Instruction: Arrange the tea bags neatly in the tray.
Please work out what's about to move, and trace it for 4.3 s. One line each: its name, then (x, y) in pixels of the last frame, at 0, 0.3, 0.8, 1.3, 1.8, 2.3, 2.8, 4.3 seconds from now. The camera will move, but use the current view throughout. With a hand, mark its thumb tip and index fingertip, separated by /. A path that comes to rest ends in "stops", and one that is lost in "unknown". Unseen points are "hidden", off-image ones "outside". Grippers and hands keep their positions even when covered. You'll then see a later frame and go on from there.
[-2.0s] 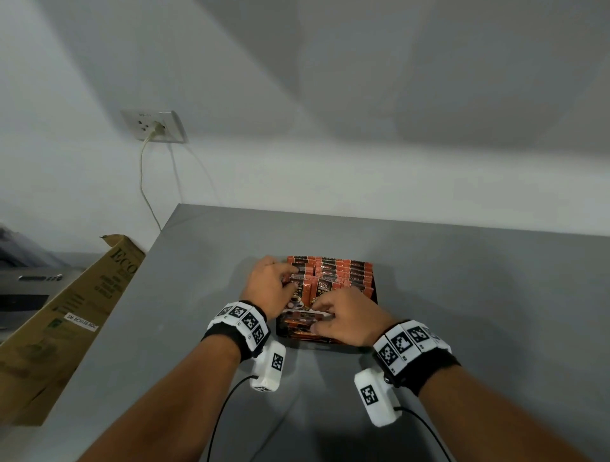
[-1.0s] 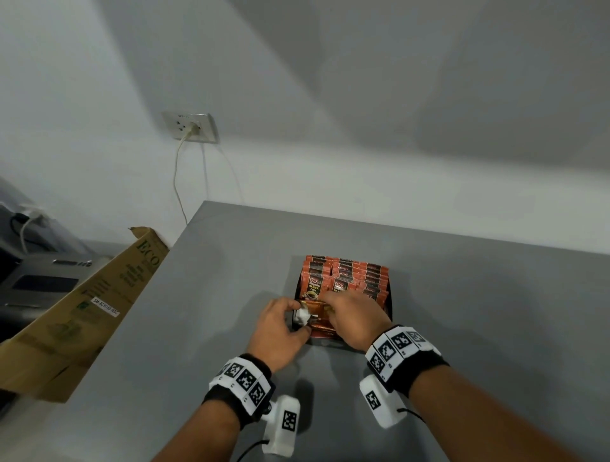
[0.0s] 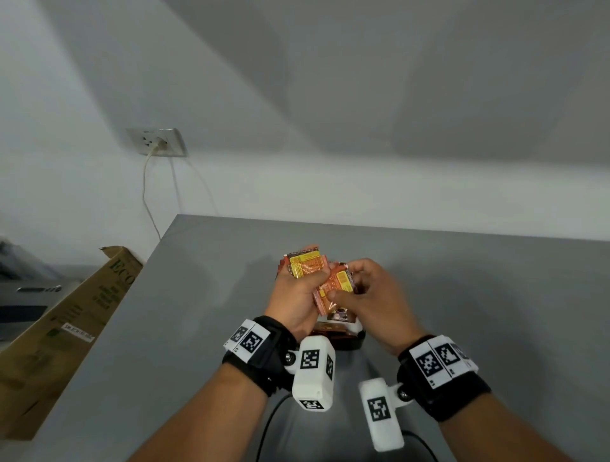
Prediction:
bunch of orange sachets: (319, 276) (306, 285) (319, 283) (322, 285) (319, 278) (330, 282) (321, 293) (340, 290)
left hand: (328, 271)/(324, 255) (311, 276)/(311, 256) (329, 287)/(324, 259) (333, 291)/(326, 270) (315, 287)/(310, 279) (320, 281)/(328, 277) (317, 278)/(314, 273) (318, 301)/(309, 264)
right hand: (329, 292)/(338, 274) (355, 283)/(345, 277) (341, 294)/(343, 280) (340, 285)/(328, 278) (362, 282)/(354, 272) (359, 272)/(349, 266) (344, 294)/(330, 288) (365, 286)/(354, 274)

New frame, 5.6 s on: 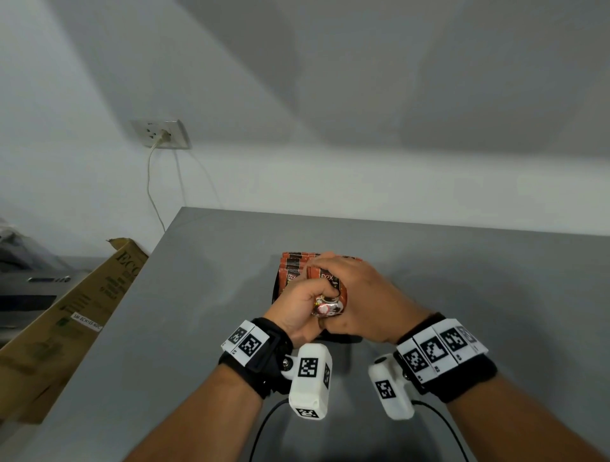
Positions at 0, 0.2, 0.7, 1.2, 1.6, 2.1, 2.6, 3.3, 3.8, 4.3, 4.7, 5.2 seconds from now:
bunch of orange sachets: (327, 291) (327, 289) (294, 262) (267, 276) (274, 282) (280, 275) (281, 287) (247, 278) (256, 289) (286, 278) (291, 294) hidden
orange and black sachet: hidden hidden (344, 257) (318, 289) (317, 291) (317, 296) (317, 296) (317, 296) hidden hidden hidden hidden
orange and black sachet: hidden hidden hidden hidden hidden (332, 269) (346, 297) (342, 306) hidden hidden hidden hidden
orange and black sachet: hidden hidden hidden hidden hidden hidden hidden (296, 274) (290, 292) hidden hidden hidden
left hand: (337, 294)/(343, 263) (338, 299)/(343, 268) (316, 267)/(303, 242) (279, 286)/(274, 263) (287, 296)/(280, 270) (297, 283)/(292, 265) (289, 304)/(289, 278) (261, 282)/(263, 270) (261, 290)/(262, 283) (284, 291)/(281, 274) (262, 297)/(264, 282) (303, 332)/(304, 304)
right hand: (320, 324)/(306, 266) (320, 322)/(311, 261) (356, 258)/(354, 259) (334, 287)/(322, 286) (329, 281)/(321, 276) (342, 266)/(339, 263) (354, 292)/(350, 291) (312, 266)/(303, 263) (314, 282)/(298, 285) (294, 274)/(287, 270) (310, 289)/(292, 288) (327, 318)/(325, 308)

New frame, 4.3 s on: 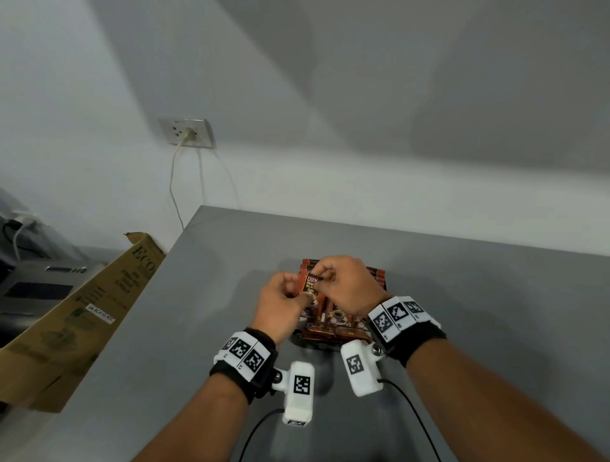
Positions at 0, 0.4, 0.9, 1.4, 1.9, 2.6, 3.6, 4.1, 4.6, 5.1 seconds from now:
bunch of orange sachets: (309, 287) (311, 303) hidden hidden hidden hidden hidden hidden hidden hidden
bunch of orange sachets: (331, 332) (331, 332) (333, 330) (341, 332) (372, 299) (360, 302) (365, 288) (358, 286) (357, 294) (359, 286)
left hand: (306, 300)/(303, 283) (283, 305)/(286, 290) (323, 345)/(326, 316) (321, 341)/(333, 328) (364, 310)/(349, 287) (356, 299)/(364, 278) (343, 284)/(348, 270) (356, 295)/(341, 260) (348, 284)/(346, 268) (354, 297)/(346, 271)
right hand: (317, 283)/(310, 279) (330, 299)/(312, 297) (349, 332)/(347, 321) (360, 334)/(348, 329) (375, 297)/(371, 294) (343, 334)/(340, 272) (379, 282)/(376, 274) (364, 294)/(365, 279) (355, 305)/(351, 285) (374, 289)/(373, 279)

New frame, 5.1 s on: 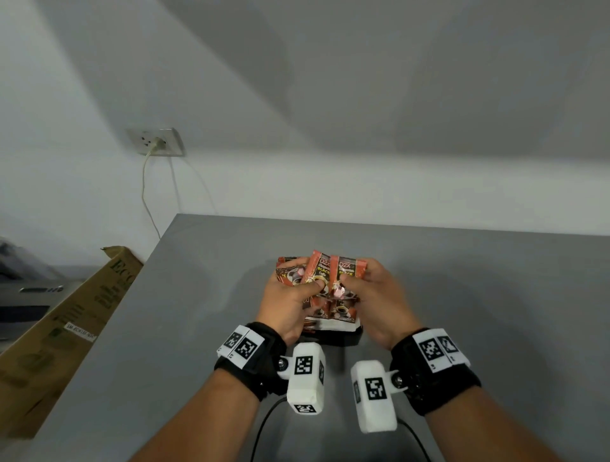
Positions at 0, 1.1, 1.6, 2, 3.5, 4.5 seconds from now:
bunch of orange sachets: (323, 273) (321, 282) (323, 279) (322, 281) (318, 289) (312, 273)
left hand: (323, 287)/(315, 263) (316, 275)/(313, 259) (323, 289)/(318, 264) (312, 284)/(305, 256) (323, 279)/(334, 271) (330, 285)/(310, 254)
right hand: (341, 278)/(340, 268) (331, 288)/(324, 273) (334, 281)/(324, 271) (337, 286)/(327, 277) (310, 299)/(313, 252) (336, 272)/(334, 268)

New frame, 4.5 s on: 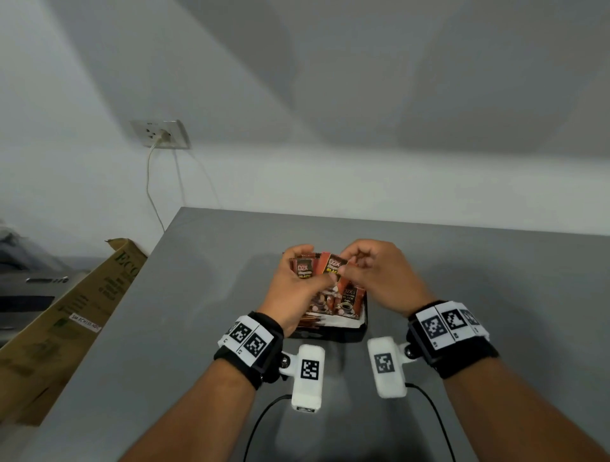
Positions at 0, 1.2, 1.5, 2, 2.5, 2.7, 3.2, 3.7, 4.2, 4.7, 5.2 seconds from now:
bunch of orange sachets: (317, 270) (309, 278) (292, 279) (311, 288) (289, 280) (295, 284) (270, 275) (291, 289) (308, 274) (291, 294) hidden
orange and black sachet: hidden (341, 284) (346, 303) hidden hidden hidden hidden hidden hidden hidden hidden
left hand: (335, 281)/(315, 250) (327, 289)/(316, 263) (298, 296)/(299, 269) (321, 305)/(315, 272) (295, 294)/(299, 269) (306, 294)/(301, 272) (277, 288)/(283, 274) (291, 302)/(290, 284) (303, 335)/(299, 302) (290, 322)/(301, 318) (292, 320)/(304, 319)
right hand: (341, 269)/(339, 264) (346, 280)/(342, 272) (351, 298)/(340, 291) (334, 289)/(333, 276) (354, 300)/(343, 297) (353, 302)/(347, 300) (330, 276)/(322, 272) (316, 286)/(311, 275) (322, 264)/(315, 263) (301, 289)/(292, 287) (300, 300)/(300, 316)

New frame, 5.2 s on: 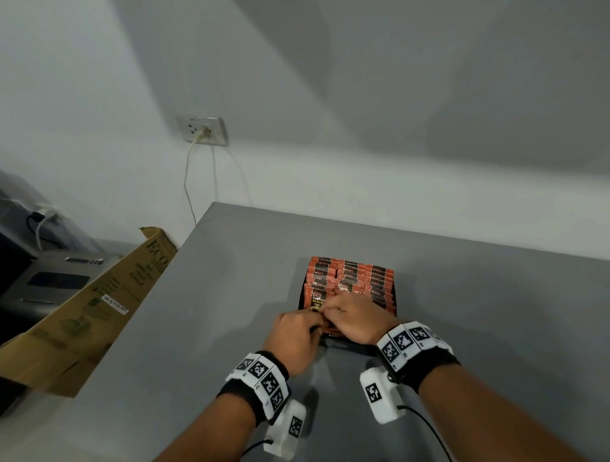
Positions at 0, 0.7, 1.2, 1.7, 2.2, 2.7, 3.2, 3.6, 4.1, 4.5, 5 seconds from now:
bunch of orange sachets: (327, 325) (325, 313) (346, 280) (363, 309) (364, 296) (367, 291) (363, 286) (366, 290) (352, 302) (364, 300) (372, 305)
left hand: (318, 327)/(330, 327) (308, 306)/(321, 303) (344, 277)/(351, 268) (374, 312)/(388, 299) (368, 297)/(376, 283) (374, 279)/(375, 272) (366, 291)/(366, 278) (363, 299)/(371, 284) (354, 289)/(355, 289) (349, 287)/(359, 279) (358, 284)/(370, 299)
right hand: (328, 308)/(326, 324) (319, 319)/(319, 312) (343, 295)/(343, 277) (373, 311)/(349, 289) (384, 284)/(385, 287) (379, 293)/(375, 281) (385, 290)/(380, 283) (382, 288)/(374, 278) (385, 305)/(375, 301) (387, 302)/(378, 293) (384, 292)/(381, 285)

